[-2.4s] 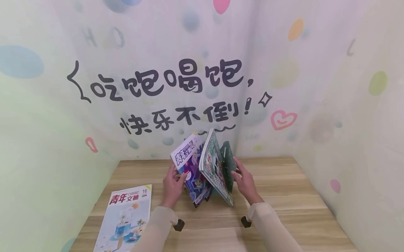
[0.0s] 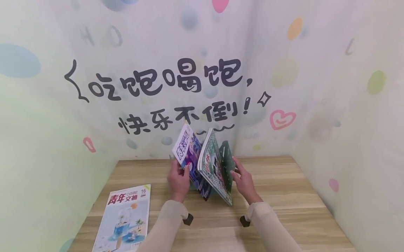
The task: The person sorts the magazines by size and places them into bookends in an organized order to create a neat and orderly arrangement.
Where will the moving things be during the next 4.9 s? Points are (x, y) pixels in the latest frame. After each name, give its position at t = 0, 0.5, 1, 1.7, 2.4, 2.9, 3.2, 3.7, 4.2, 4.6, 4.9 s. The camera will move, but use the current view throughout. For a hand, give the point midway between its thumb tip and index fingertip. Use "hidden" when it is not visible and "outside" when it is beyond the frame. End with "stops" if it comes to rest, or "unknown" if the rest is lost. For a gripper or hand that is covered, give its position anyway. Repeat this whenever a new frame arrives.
purple-covered magazine: (189, 155) (193, 158) (195, 160) stops
left hand: (185, 161) (189, 163) (192, 166) (193, 168) (189, 172) (178, 174) (170, 175) (162, 178) (152, 179) (144, 180) (137, 182)

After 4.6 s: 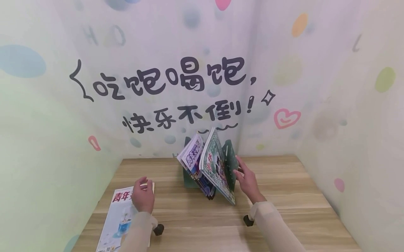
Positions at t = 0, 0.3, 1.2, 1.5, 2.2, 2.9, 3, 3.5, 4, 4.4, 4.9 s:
white magazine with red title: (126, 218) (126, 218) (126, 218) (126, 218) (129, 216) (131, 217) (130, 217) (133, 214) (138, 215) (142, 216) (146, 212)
left hand: (147, 178) (141, 180) (127, 189) unknown

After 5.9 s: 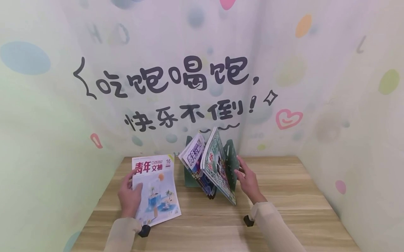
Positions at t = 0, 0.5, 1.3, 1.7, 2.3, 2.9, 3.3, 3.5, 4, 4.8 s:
white magazine with red title: (155, 190) (154, 186) (148, 176) (147, 170) (153, 165) (163, 158) (171, 157) (172, 157) (176, 151) (181, 152)
left hand: (137, 175) (137, 171) (127, 163) (123, 157) (126, 152) (140, 147) (148, 147) (150, 147) (156, 143) (165, 144)

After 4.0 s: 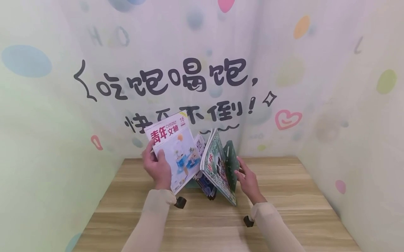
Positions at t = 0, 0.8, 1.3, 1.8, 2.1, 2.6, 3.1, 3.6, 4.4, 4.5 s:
white magazine with red title: (176, 153) (181, 153) (183, 156) (184, 156) (183, 154) (183, 149) (187, 149) (193, 154) (193, 158) (194, 159)
left hand: (156, 144) (165, 145) (168, 148) (169, 149) (167, 150) (168, 147) (174, 146) (182, 152) (187, 159) (188, 160)

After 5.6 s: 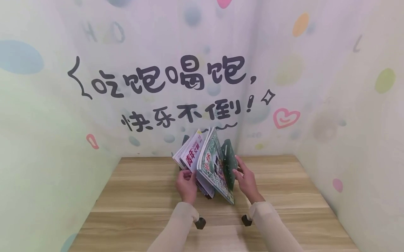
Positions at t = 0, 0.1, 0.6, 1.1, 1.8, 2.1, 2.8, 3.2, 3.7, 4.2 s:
left hand: (193, 171) (193, 172) (189, 170) (194, 174) (198, 172) (199, 172) (196, 176) (207, 180) (208, 177) (209, 171)

